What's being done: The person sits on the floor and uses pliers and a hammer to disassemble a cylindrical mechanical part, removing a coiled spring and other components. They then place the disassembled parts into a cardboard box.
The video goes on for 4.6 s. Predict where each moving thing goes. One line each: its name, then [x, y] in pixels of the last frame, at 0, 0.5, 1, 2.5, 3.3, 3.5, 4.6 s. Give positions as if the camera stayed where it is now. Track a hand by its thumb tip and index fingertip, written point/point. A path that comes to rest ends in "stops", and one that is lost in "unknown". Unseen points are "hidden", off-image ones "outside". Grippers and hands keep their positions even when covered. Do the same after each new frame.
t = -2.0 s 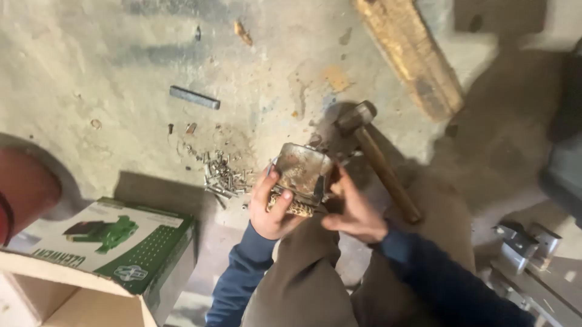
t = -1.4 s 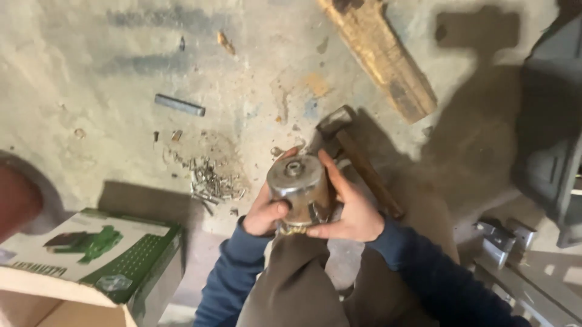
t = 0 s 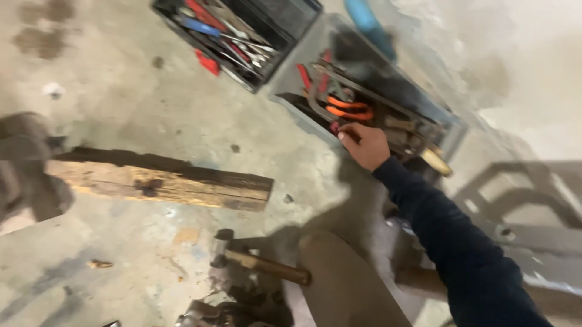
cylindrical metal motor part with copper windings: hidden [174, 281] [170, 264] [171, 274] [177, 264] [176, 263] [183, 272]
red and black cutting pliers: hidden hidden hidden hidden hidden [249, 123] [238, 265]
right hand: [339, 138]/[339, 131] [243, 134]/[243, 129] [228, 78]/[231, 76] [266, 45]/[232, 34] [246, 80]/[240, 81] [264, 179]/[247, 177] [256, 275]/[236, 281]

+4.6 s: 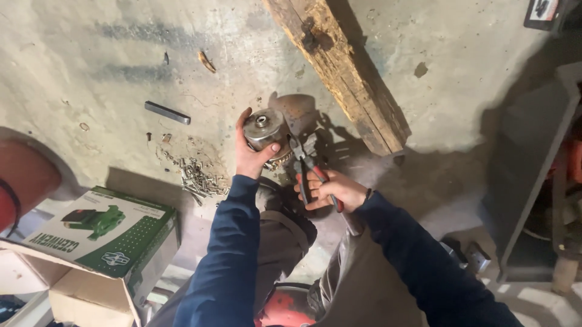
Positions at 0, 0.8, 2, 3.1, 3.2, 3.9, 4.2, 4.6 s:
cylindrical metal motor part with copper windings: [266, 134] [265, 147] [274, 137] [277, 131] [276, 132] [265, 137] stops
red and black cutting pliers: [312, 173] [285, 184] [275, 180] [285, 172] [285, 175] [339, 153] [326, 143] [308, 167]
left hand: [279, 147]/[248, 110] [245, 142]/[245, 124] [241, 121]/[248, 121] [234, 123]/[240, 114] [235, 122]/[242, 114] [239, 133]/[236, 117] [266, 205]/[259, 183] [276, 200]/[263, 179]
right hand: [322, 197]/[298, 180] [286, 204]/[282, 197] [282, 194]/[272, 192] [298, 183]/[295, 186] [297, 193]/[298, 194] [338, 169]/[351, 158] [332, 156]/[341, 130] [269, 163]/[271, 131]

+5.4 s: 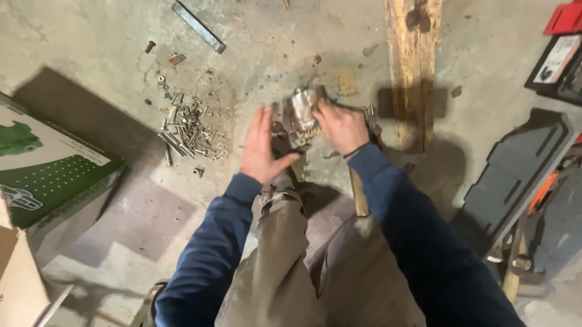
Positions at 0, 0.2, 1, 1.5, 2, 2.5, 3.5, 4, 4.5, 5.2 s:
cylindrical metal motor part with copper windings: [305, 113] [296, 140] [285, 128] [275, 123] [282, 134] [284, 135] [280, 132] [280, 135] [288, 137] [303, 149]
dark flat steel chisel: [198, 27] [198, 27] [198, 27] [198, 27] [198, 27] [201, 26] [232, 108] [241, 111] [237, 123] [258, 158]
left hand: [295, 156]/[267, 108] [307, 166]/[288, 108] [284, 148]/[268, 96] [268, 129]/[254, 97] [262, 134]/[249, 131] [206, 37]/[213, 14] [238, 97]/[247, 93] [246, 94]/[258, 97] [243, 122]/[225, 85] [270, 166]/[266, 154]
right hand: [316, 112]/[320, 101] [301, 139]/[304, 132] [309, 121]/[304, 114] [293, 136]/[293, 117] [289, 140]/[296, 113] [292, 137]/[295, 113] [290, 138]/[293, 112] [288, 139]/[289, 114] [299, 146]/[305, 124] [317, 169]/[325, 132]

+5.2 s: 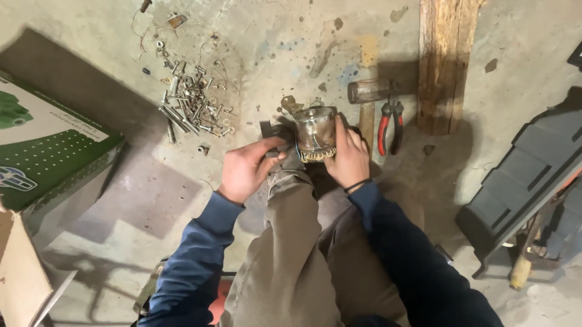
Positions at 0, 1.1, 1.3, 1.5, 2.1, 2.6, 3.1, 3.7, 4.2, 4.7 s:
dark flat steel chisel: [270, 145] [290, 119] [304, 102] [329, 103] [307, 108] [309, 102] [325, 105] [332, 107] [332, 110] [332, 112]
wooden-handled club hammer: [367, 123] [367, 123] [367, 123] [367, 123] [367, 123] [363, 121] [409, 131] [417, 144] [397, 142] [376, 150]
left hand: [283, 155]/[279, 141] [300, 118]/[301, 111] [314, 104]/[315, 98] [338, 112]/[336, 101] [322, 105]/[317, 109] [324, 98]/[316, 102] [338, 103]/[329, 101] [342, 111]/[335, 96] [337, 109]/[334, 88] [339, 120]/[333, 104]
right hand: [330, 155]/[341, 116] [310, 139]/[330, 108] [309, 141]/[329, 111] [304, 140]/[324, 119] [308, 146]/[330, 108] [353, 127]/[376, 113] [395, 124]/[413, 109] [394, 161]/[403, 141] [418, 161]/[411, 149] [402, 157]/[402, 157]

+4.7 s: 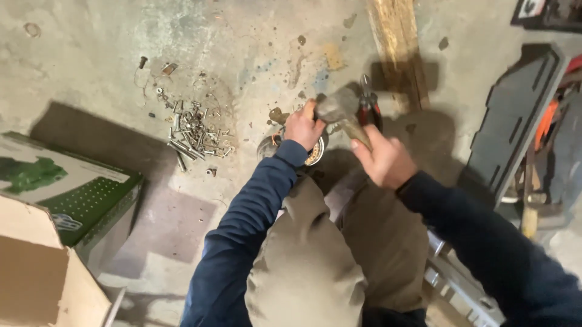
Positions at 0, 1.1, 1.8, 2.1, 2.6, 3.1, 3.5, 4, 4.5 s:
cylindrical metal motor part with copper windings: [310, 149] [308, 128] [305, 128] [299, 127] stops
dark flat steel chisel: [316, 113] [276, 117] [296, 131] [285, 137] [270, 105] [290, 64] [291, 86] [290, 104] [299, 112]
wooden-handled club hammer: [356, 134] [367, 176] [363, 175] [358, 174] [356, 175] [358, 174] [359, 173] [357, 170] [354, 131]
left hand: [324, 118]/[315, 106] [289, 127]/[280, 117] [294, 138]/[296, 123] [287, 142]/[283, 127] [276, 110]/[276, 105] [295, 67]/[296, 63] [302, 89]/[299, 90] [303, 102]/[304, 99] [308, 111]/[303, 99]
right hand: [380, 134]/[381, 134] [357, 175]/[355, 175] [353, 173]/[352, 174] [348, 175]/[347, 175] [347, 174]/[348, 176] [347, 172]/[348, 174] [348, 172]/[348, 174] [350, 169]/[348, 169] [351, 139]/[355, 120]

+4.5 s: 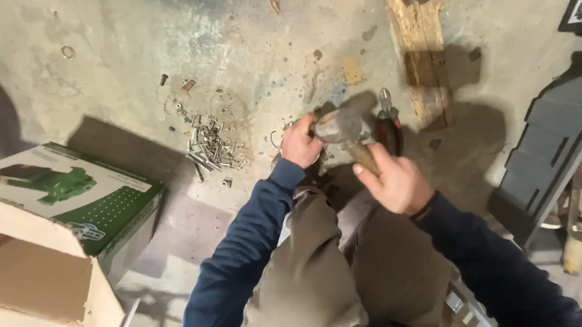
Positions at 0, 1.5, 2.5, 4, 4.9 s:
cylindrical metal motor part with copper windings: [307, 145] [307, 145] [307, 145] [321, 164] [321, 166]
dark flat steel chisel: [311, 130] [310, 132] [273, 135] [312, 177] [310, 187]
wooden-handled club hammer: [364, 159] [363, 167] [383, 198] [371, 160] [365, 159]
left hand: [321, 129]/[316, 116] [323, 135]/[318, 127] [277, 125]/[281, 127] [314, 184]/[303, 175] [308, 191]/[301, 183]
right hand: [361, 166]/[366, 146] [361, 172]/[367, 159] [382, 188]/[372, 190] [364, 174]/[360, 168] [356, 166]/[357, 160]

